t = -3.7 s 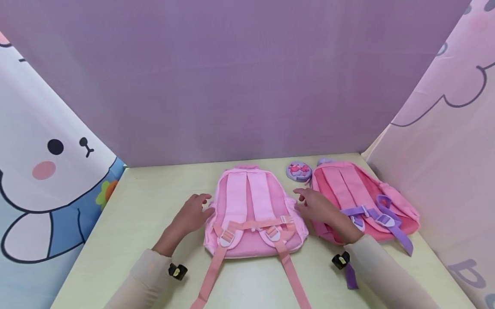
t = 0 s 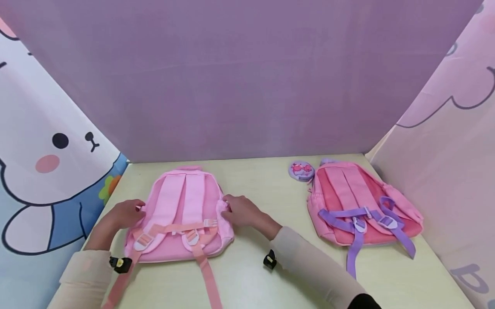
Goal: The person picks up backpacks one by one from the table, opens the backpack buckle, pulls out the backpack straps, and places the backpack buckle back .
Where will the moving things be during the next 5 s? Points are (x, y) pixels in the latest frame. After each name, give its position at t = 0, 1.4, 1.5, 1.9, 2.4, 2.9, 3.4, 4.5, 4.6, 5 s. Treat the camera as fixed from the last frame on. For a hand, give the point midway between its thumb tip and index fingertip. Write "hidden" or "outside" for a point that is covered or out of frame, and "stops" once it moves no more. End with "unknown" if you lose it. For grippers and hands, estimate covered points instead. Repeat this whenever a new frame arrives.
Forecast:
light pink backpack with peach straps: (182, 214) (155, 216) stops
left hand: (142, 211) (118, 208) (121, 206) (165, 192) (230, 193) (288, 207) (311, 217) (326, 224) stops
right hand: (221, 209) (199, 219) (202, 216) (227, 211) (273, 195) (329, 181) (378, 189) (400, 209) stops

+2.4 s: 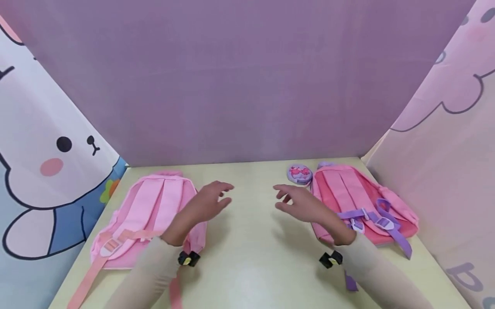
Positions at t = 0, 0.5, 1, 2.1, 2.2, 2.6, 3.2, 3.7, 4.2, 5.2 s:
coral pink backpack with purple straps: (357, 205) (357, 205) (357, 205) (355, 206) (354, 206) (355, 206) (352, 206) (346, 208) (337, 209) (307, 211)
left hand: (231, 195) (287, 209) (310, 219) (325, 226) (324, 226) (324, 227) (320, 228) (313, 230) (303, 231) (268, 232)
right hand: (273, 197) (328, 183) (375, 191) (396, 210) (396, 210) (396, 210) (392, 211) (387, 212) (378, 212) (343, 213)

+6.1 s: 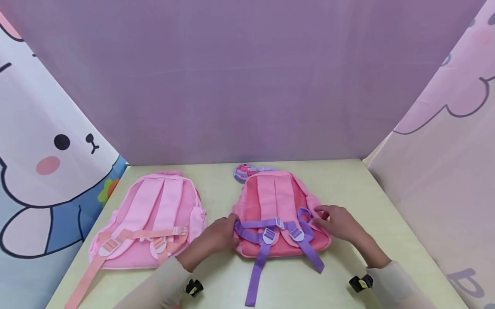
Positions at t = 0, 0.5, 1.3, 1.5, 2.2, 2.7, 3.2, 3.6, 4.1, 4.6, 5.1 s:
left hand: (236, 232) (226, 235) (249, 219) (259, 222) (266, 227) (266, 226) (266, 225) (263, 226) stops
right hand: (312, 216) (304, 218) (290, 206) (282, 213) (269, 229) (269, 230) (269, 229) (269, 228) stops

